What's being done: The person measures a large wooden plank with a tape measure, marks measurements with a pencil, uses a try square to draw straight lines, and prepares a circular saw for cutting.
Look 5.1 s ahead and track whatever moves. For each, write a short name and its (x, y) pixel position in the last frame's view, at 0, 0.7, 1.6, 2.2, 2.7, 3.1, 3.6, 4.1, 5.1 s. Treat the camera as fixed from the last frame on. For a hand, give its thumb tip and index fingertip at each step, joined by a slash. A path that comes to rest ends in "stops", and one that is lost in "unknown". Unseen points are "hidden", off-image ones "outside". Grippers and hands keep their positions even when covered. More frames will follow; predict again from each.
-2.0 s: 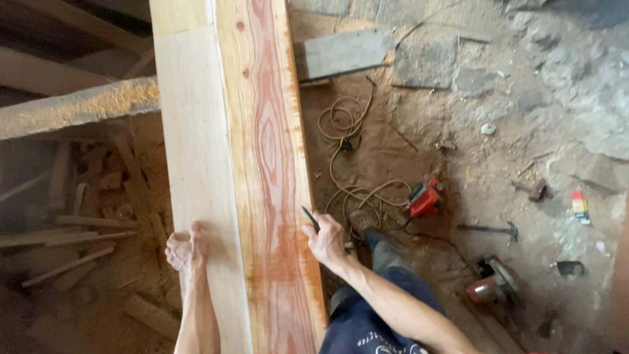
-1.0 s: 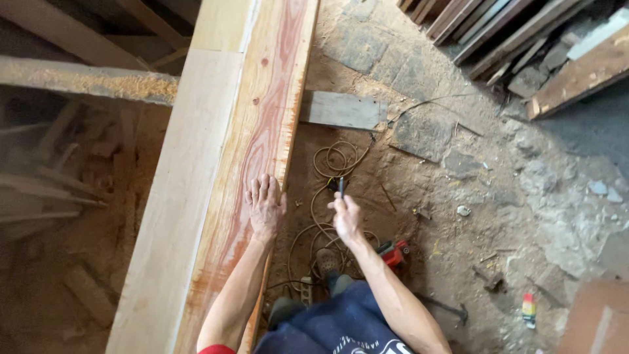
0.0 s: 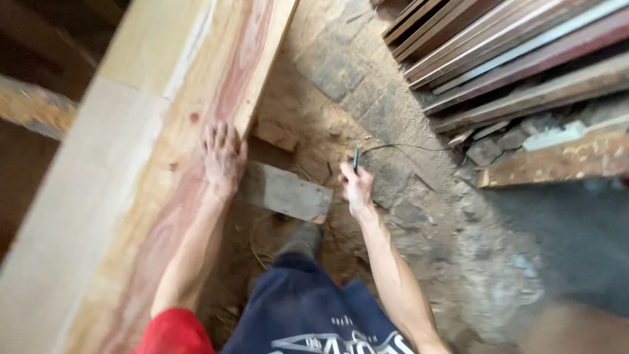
black pencil: (356, 160) (337, 27) outside outside (287, 55) (271, 101) (279, 76) (289, 53) outside
left hand: (244, 144)/(229, 125) (275, 65)/(261, 47) (295, 12)/outside (281, 21)/(268, 14) (243, 124)/(218, 130) unknown
right hand: (343, 166)/(343, 172) (333, 14)/(324, 28) outside/(296, 1) outside (286, 67)/(278, 69) (265, 107)/(258, 104) (272, 80)/(267, 79) (284, 55)/(279, 54) outside

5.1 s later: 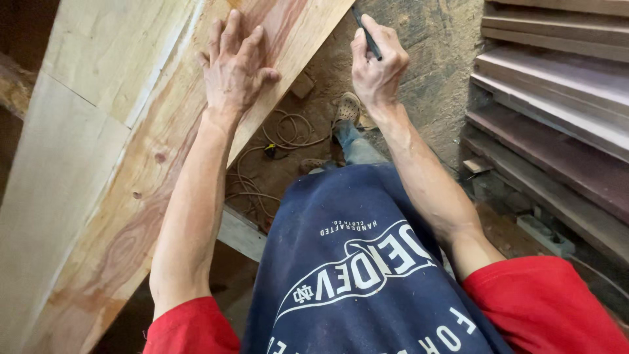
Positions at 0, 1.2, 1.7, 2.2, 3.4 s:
black pencil: (368, 34) (260, 167) (234, 186) (214, 212) (158, 265)
left hand: (276, 77)/(259, 29) (218, 173)/(185, 153) (189, 204)/(160, 193) (187, 208)/(156, 197) (160, 241)/(178, 209)
right hand: (361, 34)/(366, 18) (250, 164)/(250, 155) (228, 187)/(225, 180) (209, 210)/(206, 204) (157, 264)/(158, 257)

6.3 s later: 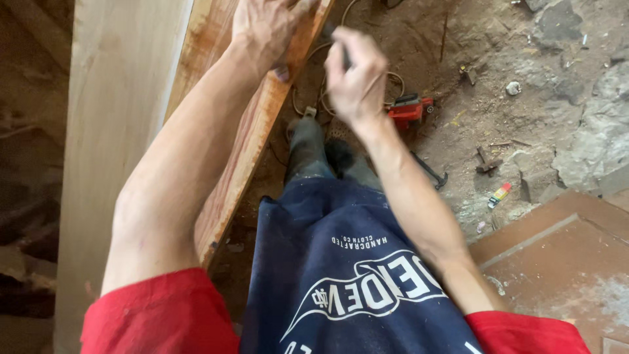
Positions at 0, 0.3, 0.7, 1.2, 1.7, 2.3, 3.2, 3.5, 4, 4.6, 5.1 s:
black pencil: (342, 51) (349, 44) (272, 164) (270, 192) (241, 227) (245, 233) (227, 289) (223, 284) (207, 310) (203, 315) (182, 353)
right hand: (336, 44)/(332, 36) (333, 27)/(329, 43) (265, 159)/(265, 147) (262, 193)/(264, 179) (235, 222)/(234, 214) (241, 236)/(240, 224) (222, 292)/(218, 283) (220, 287)/(216, 278) (202, 310)/(198, 304) (200, 316)/(196, 308) (179, 352)/(177, 346)

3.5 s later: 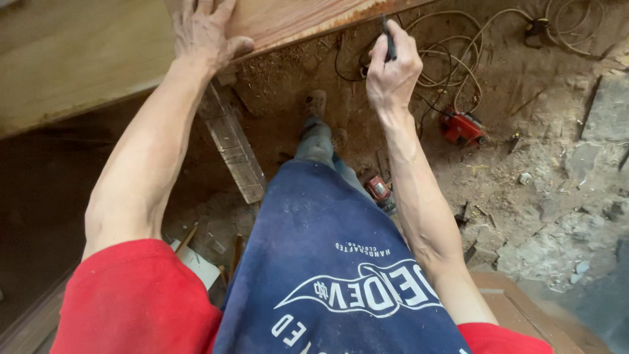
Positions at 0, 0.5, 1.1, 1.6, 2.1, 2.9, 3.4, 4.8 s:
black pencil: (388, 39) (292, 68) (311, 57) (200, 90) (233, 76) (124, 115) (163, 107) hidden
right hand: (384, 38)/(388, 23) (288, 61)/(291, 49) (308, 53)/(316, 38) (200, 83)/(205, 71) (227, 74)/(240, 63) (122, 111)/(132, 98) (158, 99)/(160, 94) unknown

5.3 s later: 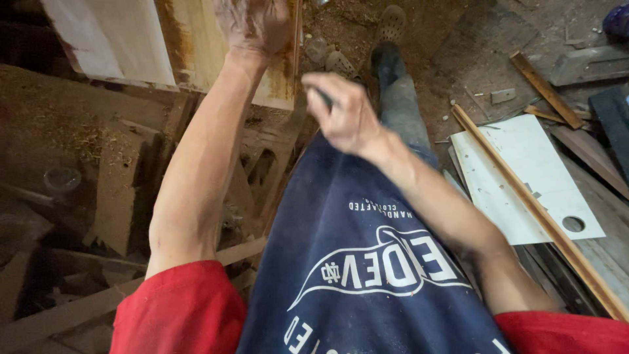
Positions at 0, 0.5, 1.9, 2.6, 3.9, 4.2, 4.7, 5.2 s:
black pencil: (321, 96) (319, 113) outside hidden outside hidden hidden hidden
right hand: (315, 91)/(307, 75) (309, 93)/(303, 79) outside unknown

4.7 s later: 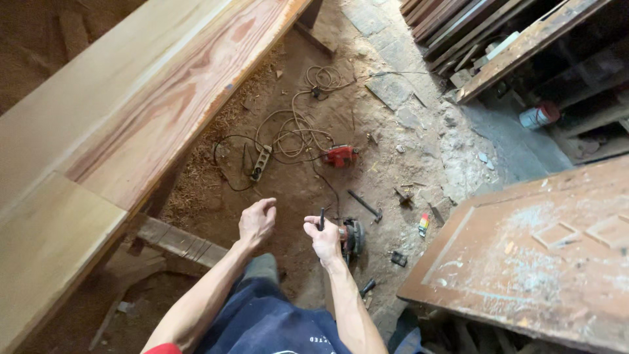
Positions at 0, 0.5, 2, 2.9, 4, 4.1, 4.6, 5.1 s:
black pencil: (321, 219) (347, 139) outside hidden outside outside outside outside
wide wooden panel with red grain: (118, 133) (118, 133) outside outside outside outside outside outside
left hand: (273, 206)/(273, 198) (291, 116)/(290, 110) (265, 22)/(242, 12) (245, 39)/(222, 52) (196, 33)/(183, 53) (192, 13)/(162, 20) (198, 18)/(185, 17) (208, 48)/(194, 52)
right hand: (306, 224)/(305, 221) (335, 139)/(333, 142) outside (268, 8)/outside outside outside outside outside

